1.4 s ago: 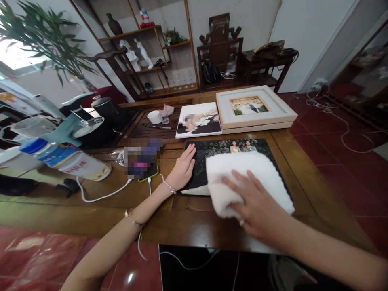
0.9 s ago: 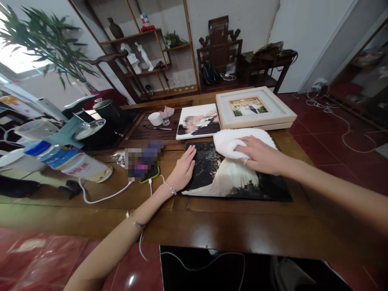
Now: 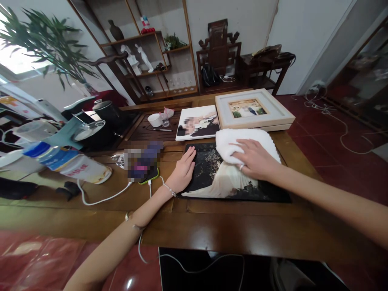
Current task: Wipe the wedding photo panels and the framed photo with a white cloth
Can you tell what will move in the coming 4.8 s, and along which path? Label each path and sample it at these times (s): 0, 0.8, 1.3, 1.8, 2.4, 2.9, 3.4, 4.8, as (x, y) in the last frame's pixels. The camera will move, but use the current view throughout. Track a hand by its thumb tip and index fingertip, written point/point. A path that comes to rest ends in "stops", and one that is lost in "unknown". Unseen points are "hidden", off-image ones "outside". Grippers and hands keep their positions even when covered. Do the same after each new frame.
white fluffy cloth: (247, 148) (243, 161) (232, 179) (238, 148) (231, 193) (233, 146) (231, 192) (223, 149)
left hand: (195, 162)/(198, 150) (195, 161)/(198, 151) (194, 162)/(199, 151) (194, 162)/(199, 151) (194, 162)/(198, 151) (193, 162)/(198, 151) (193, 162)/(198, 151) (201, 167)/(205, 158)
right hand: (239, 165)/(230, 159) (241, 181)/(229, 176) (230, 201)/(221, 196) (233, 164)/(224, 160) (227, 225)/(218, 218) (223, 162)/(215, 157) (225, 228)/(221, 221) (209, 151)/(208, 155)

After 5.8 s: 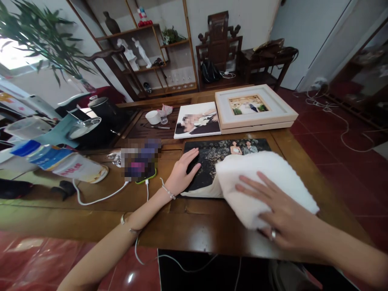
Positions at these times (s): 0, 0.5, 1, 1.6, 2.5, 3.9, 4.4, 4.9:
white fluffy cloth: (264, 188) (264, 144) (244, 201) (268, 147) (264, 145) (270, 201) (279, 153) (270, 170)
right hand: (261, 218)/(254, 219) (257, 153)/(253, 156) (249, 241)/(233, 229) (261, 162)/(260, 165) (256, 163)/(253, 163) (261, 232)/(260, 230) (270, 171)/(269, 172) (266, 197)/(265, 196)

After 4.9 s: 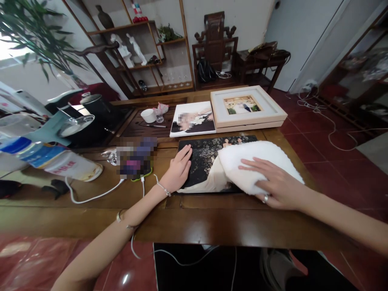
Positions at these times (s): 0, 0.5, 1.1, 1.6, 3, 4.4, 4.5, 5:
white fluffy cloth: (259, 166) (261, 153) (254, 151) (262, 176) (238, 155) (232, 161) (230, 180) (229, 151)
right hand: (255, 190)/(255, 189) (257, 175)/(257, 177) (253, 169)/(255, 171) (258, 201)/(261, 203) (232, 175)/(226, 171) (223, 187)/(217, 185) (221, 213)/(216, 207) (217, 170)/(210, 164)

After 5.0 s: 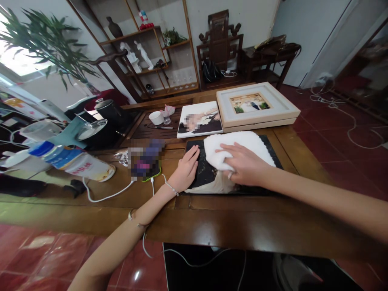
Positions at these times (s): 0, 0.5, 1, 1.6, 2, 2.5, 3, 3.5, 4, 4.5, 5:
white fluffy cloth: (238, 151) (238, 168) (240, 148) (224, 187) (243, 158) (214, 142) (268, 140) (266, 166) (269, 157) (265, 151) (273, 173)
right hand: (225, 170)/(219, 164) (226, 198)/(222, 195) (226, 170)/(219, 167) (223, 227)/(213, 220) (232, 161)/(233, 166) (200, 145)/(208, 149) (259, 155)/(268, 160) (262, 190)/(256, 191) (275, 179)/(257, 179) (274, 174)/(255, 173) (275, 202)/(258, 201)

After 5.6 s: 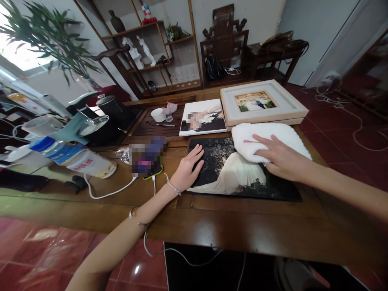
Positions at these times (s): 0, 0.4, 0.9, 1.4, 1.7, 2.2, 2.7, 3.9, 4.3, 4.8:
white fluffy cloth: (270, 143) (260, 187) (259, 142) (251, 191) (247, 163) (248, 158) (243, 166) (243, 149) (226, 166) (245, 157)
left hand: (204, 161)/(208, 151) (204, 161)/(208, 151) (204, 161)/(207, 151) (204, 161)/(207, 151) (203, 161)/(207, 151) (204, 161)/(207, 151) (203, 161)/(208, 151) (204, 161)/(207, 151) (196, 154)/(200, 141) (204, 162)/(208, 150)
right hand: (271, 167)/(251, 164) (258, 221)/(242, 216) (257, 161)/(240, 157) (250, 221)/(236, 219) (247, 187)/(230, 184) (242, 182)/(227, 178) (239, 192)/(225, 189) (232, 167)/(220, 159) (213, 192)/(205, 188) (236, 173)/(222, 168)

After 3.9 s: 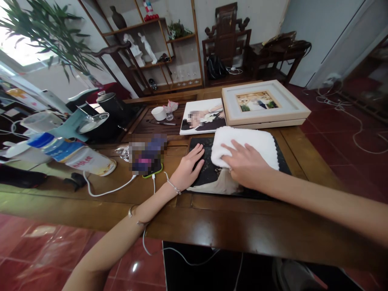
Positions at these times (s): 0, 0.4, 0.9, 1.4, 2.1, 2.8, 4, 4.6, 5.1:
white fluffy cloth: (245, 149) (228, 166) (247, 157) (225, 143) (288, 186) (282, 142) (297, 179) (280, 141) (277, 196)
left hand: (205, 161)/(208, 150) (197, 153)/(202, 140) (205, 161)/(210, 150) (204, 161)/(210, 156) (205, 160)/(209, 151) stops
right hand: (234, 167)/(221, 158) (214, 191)/(206, 187) (238, 173)/(223, 168) (218, 155)/(206, 153) (289, 214)/(280, 219) (283, 161)/(268, 160) (294, 209)/(293, 215) (280, 159)/(267, 159) (272, 226)/(270, 234)

